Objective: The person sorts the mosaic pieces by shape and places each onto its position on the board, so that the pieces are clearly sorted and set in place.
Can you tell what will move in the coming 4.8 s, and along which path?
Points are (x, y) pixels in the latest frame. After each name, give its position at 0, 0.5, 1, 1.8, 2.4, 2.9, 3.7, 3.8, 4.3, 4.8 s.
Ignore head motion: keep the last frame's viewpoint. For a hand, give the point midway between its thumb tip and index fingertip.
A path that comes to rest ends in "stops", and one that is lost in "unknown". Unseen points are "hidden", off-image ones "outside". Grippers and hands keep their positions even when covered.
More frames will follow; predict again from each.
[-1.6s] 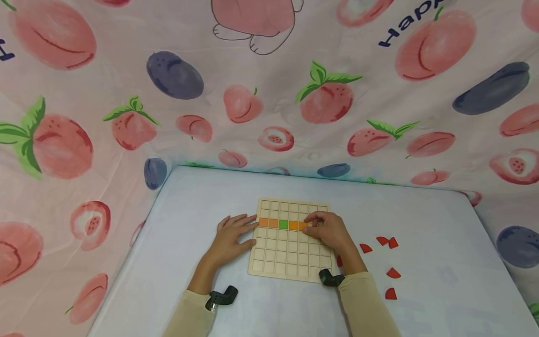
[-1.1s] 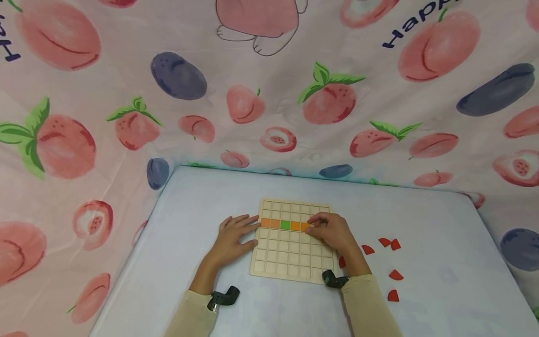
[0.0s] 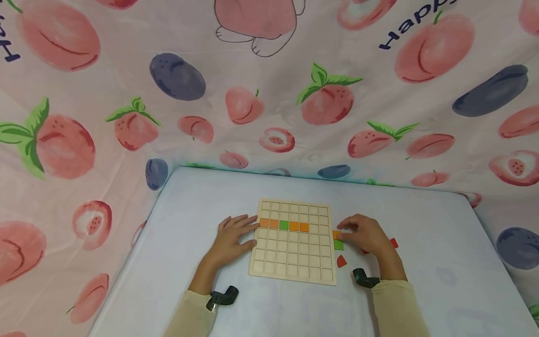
orange square tile: (337, 235) (337, 235) (337, 235) (325, 227) (318, 226) (314, 228) stops
right hand: (338, 232) (339, 235) (338, 233) (326, 224) (321, 222) (318, 224) (317, 226) (317, 227) (322, 227) (336, 237)

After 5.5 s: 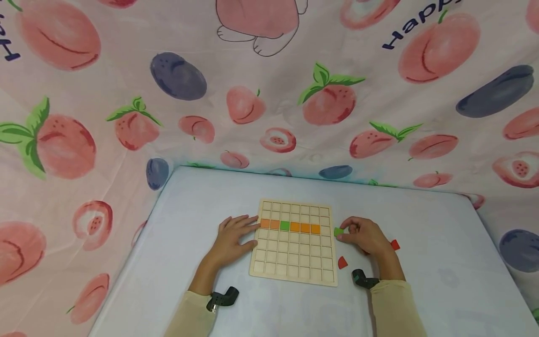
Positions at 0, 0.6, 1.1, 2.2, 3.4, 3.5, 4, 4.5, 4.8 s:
green square tile: (339, 232) (339, 230) (329, 224) (325, 230) stops
right hand: (340, 232) (342, 229) (332, 219) (329, 227) (337, 225) (345, 223) (380, 234) (394, 246) (394, 248)

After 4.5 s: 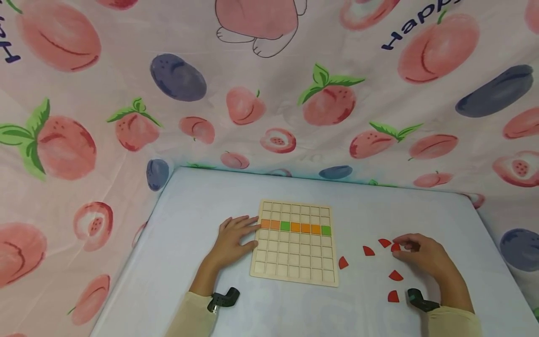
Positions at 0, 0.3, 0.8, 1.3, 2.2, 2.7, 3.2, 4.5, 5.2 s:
red quarter-circle tile: (396, 247) (396, 247) (380, 240) (329, 232) (274, 230) (266, 232) stops
right hand: (394, 246) (394, 248) (375, 242) (327, 232) (276, 228) (269, 227) (268, 228) (268, 231) (269, 233)

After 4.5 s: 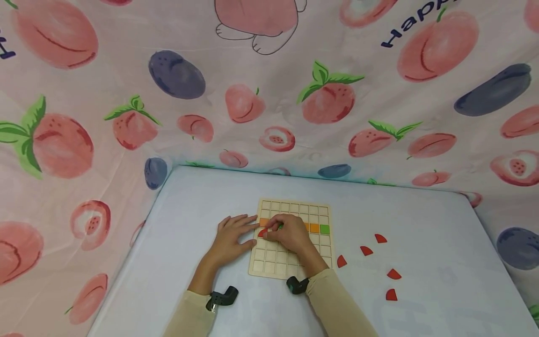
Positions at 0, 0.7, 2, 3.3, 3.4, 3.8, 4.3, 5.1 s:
red quarter-circle tile: (380, 239) (380, 239) (380, 239) (380, 238) (381, 238) (375, 235) (349, 229) (297, 230)
right hand: (267, 230) (268, 233) (331, 224) (380, 239) (379, 240) (372, 237) (345, 229) (300, 227)

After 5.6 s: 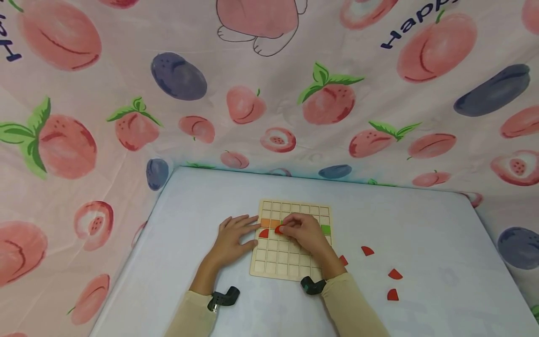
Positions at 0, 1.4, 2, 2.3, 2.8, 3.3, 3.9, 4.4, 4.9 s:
right hand: (282, 227) (277, 231) (278, 233) (278, 234) (279, 234) (281, 235) (316, 237) (337, 247) (343, 260)

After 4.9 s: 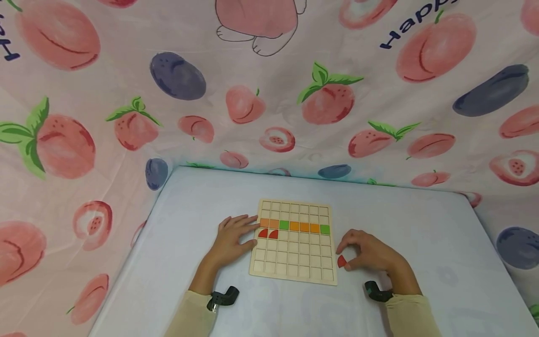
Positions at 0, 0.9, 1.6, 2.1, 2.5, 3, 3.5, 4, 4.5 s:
red quarter-circle tile: (342, 261) (340, 255) (340, 244) (324, 237) (305, 237) (289, 233) (284, 234) stops
right hand: (342, 260) (342, 255) (343, 245) (325, 237) (307, 237) (293, 229) (289, 231) (288, 233) (288, 236)

